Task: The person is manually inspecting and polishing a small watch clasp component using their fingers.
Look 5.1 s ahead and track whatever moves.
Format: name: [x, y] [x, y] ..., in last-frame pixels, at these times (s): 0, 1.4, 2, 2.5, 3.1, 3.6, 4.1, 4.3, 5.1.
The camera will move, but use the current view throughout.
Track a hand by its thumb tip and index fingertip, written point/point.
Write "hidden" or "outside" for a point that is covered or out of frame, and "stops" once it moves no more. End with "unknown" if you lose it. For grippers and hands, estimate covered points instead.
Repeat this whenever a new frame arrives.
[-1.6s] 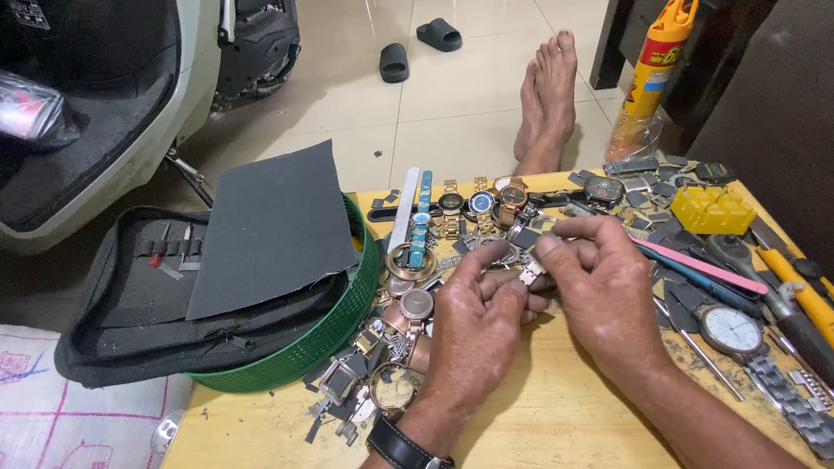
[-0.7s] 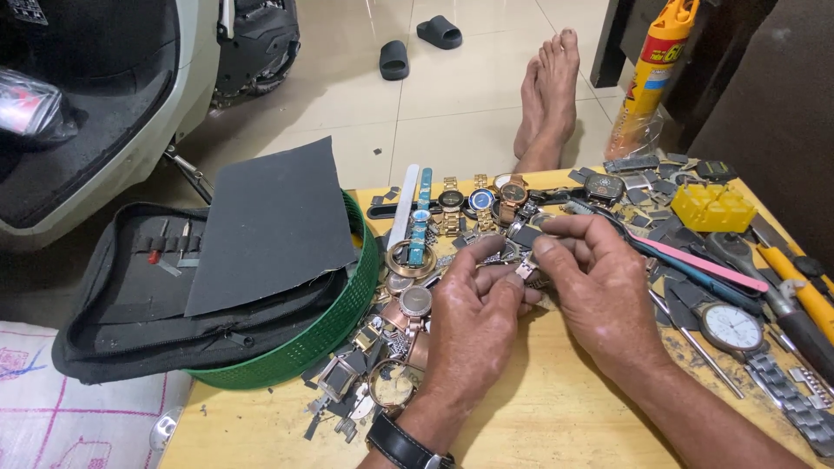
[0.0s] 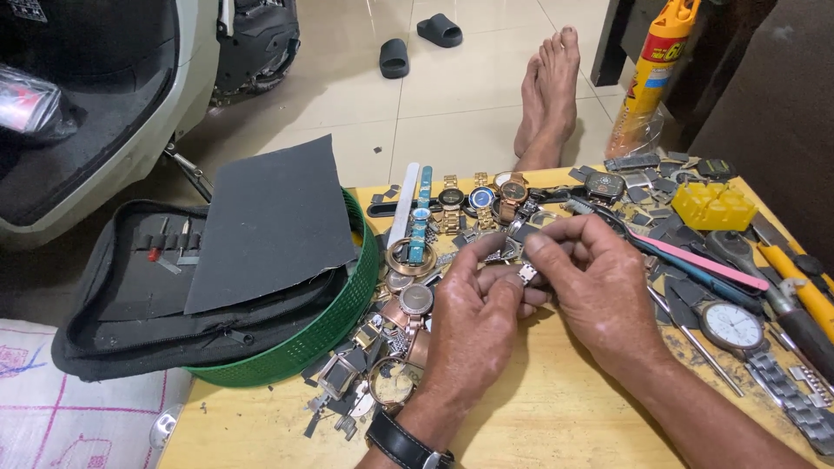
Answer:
right hand: [535, 251]/[538, 239] [542, 248]/[550, 225] [543, 247]/[550, 225] [533, 257]/[545, 227] [532, 260]/[544, 221] [541, 244]/[552, 225] [536, 247]/[537, 233] stops

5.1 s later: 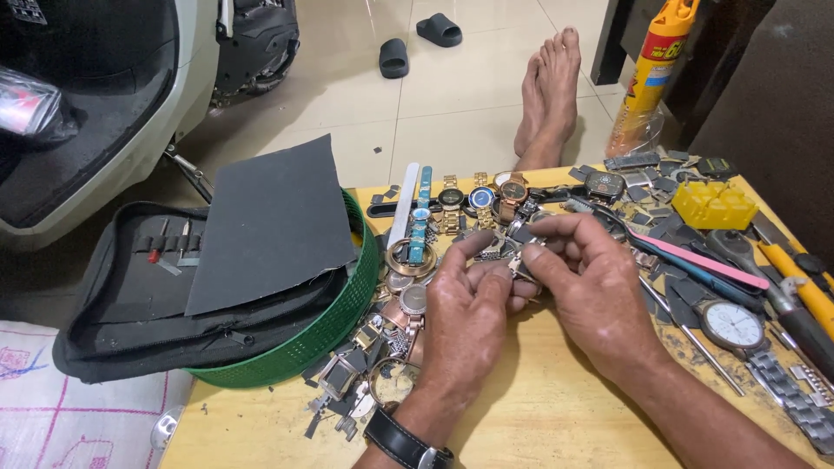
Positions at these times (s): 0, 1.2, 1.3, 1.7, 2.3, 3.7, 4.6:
left hand: [508, 275]/[489, 229] [515, 280]/[500, 235] [509, 278]/[492, 232] [509, 278]/[492, 234] [513, 286]/[508, 233] [513, 284]/[498, 233] [504, 276]/[484, 229]
right hand: [531, 260]/[530, 231] [544, 242]/[548, 231] [531, 256]/[538, 228] [525, 263]/[535, 222] [538, 252]/[550, 224] [539, 242]/[546, 224] [529, 255]/[534, 226]

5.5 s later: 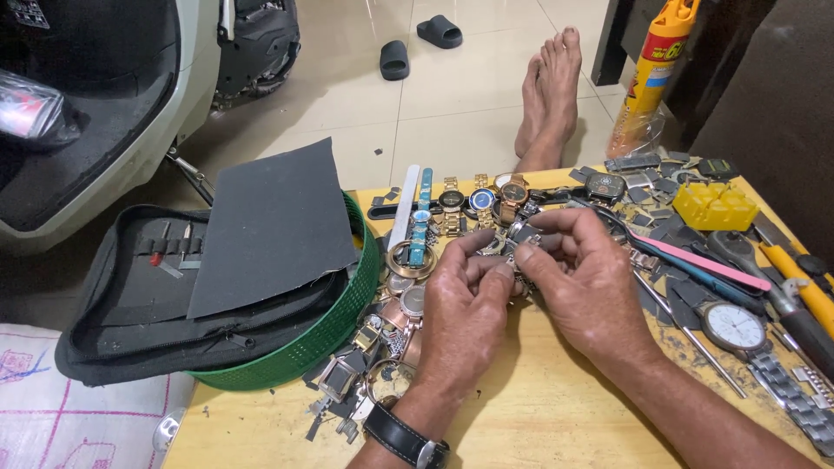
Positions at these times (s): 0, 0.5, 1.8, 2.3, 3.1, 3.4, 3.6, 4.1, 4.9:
left hand: [507, 276]/[491, 231] [512, 280]/[496, 233] [507, 278]/[497, 235] [510, 279]/[496, 233] [508, 277]/[498, 232] [516, 281]/[509, 236] [508, 277]/[496, 233] [512, 279]/[502, 236] [504, 275]/[494, 231]
right hand: [525, 260]/[534, 221] [539, 246]/[546, 219] [524, 262]/[537, 218] [538, 247]/[541, 222] [537, 256]/[541, 218] [528, 256]/[538, 224] [531, 257]/[534, 226] [534, 246]/[544, 237] [527, 261]/[526, 220]

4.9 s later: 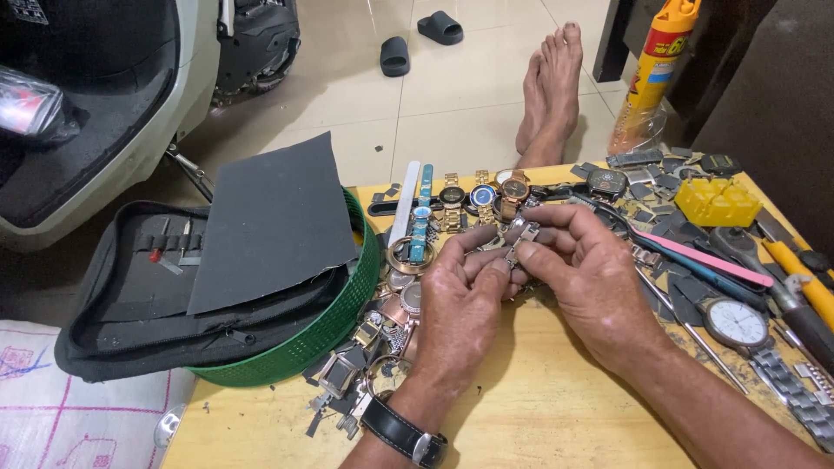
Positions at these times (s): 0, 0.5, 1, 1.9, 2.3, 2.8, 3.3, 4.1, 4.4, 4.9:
right hand: [526, 256]/[525, 215] [526, 242]/[538, 227] [531, 243]/[529, 228] [538, 248]/[538, 216] [536, 250]/[538, 211] [523, 253]/[520, 234] [539, 242]/[551, 210] [525, 256]/[533, 210] [523, 255]/[538, 211] [539, 240]/[545, 215]

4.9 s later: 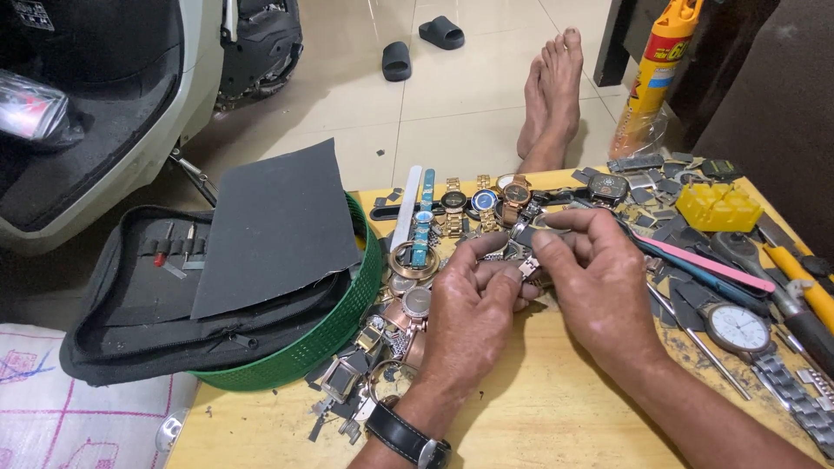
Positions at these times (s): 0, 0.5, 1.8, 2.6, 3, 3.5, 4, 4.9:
right hand: [542, 246]/[549, 221] [533, 255]/[546, 221] [543, 245]/[546, 215] [521, 263]/[537, 221] [527, 255]/[537, 229] [535, 252]/[535, 215] [530, 252]/[540, 228] [533, 251]/[532, 236]

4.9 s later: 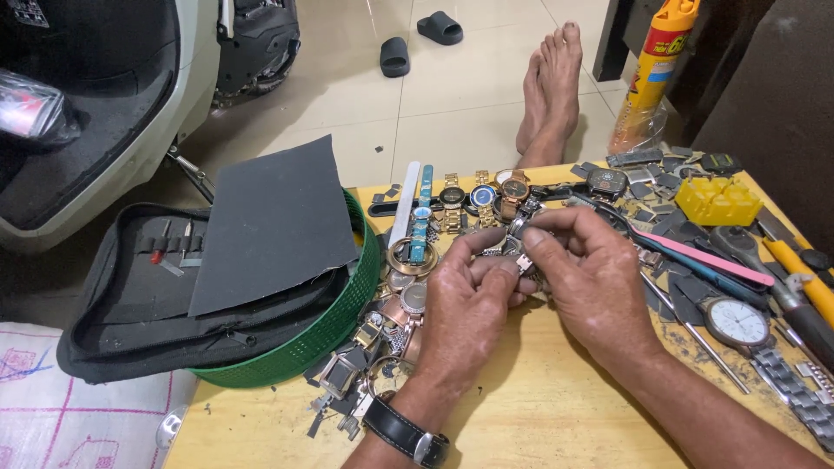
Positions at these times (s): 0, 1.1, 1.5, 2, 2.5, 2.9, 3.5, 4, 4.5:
right hand: [532, 245]/[531, 231] [540, 247]/[542, 223] [535, 250]/[543, 227] [534, 248]/[544, 215] [526, 259]/[540, 211] [535, 247]/[546, 218] [535, 251]/[543, 218] [528, 250]/[528, 231] [534, 247]/[542, 225]

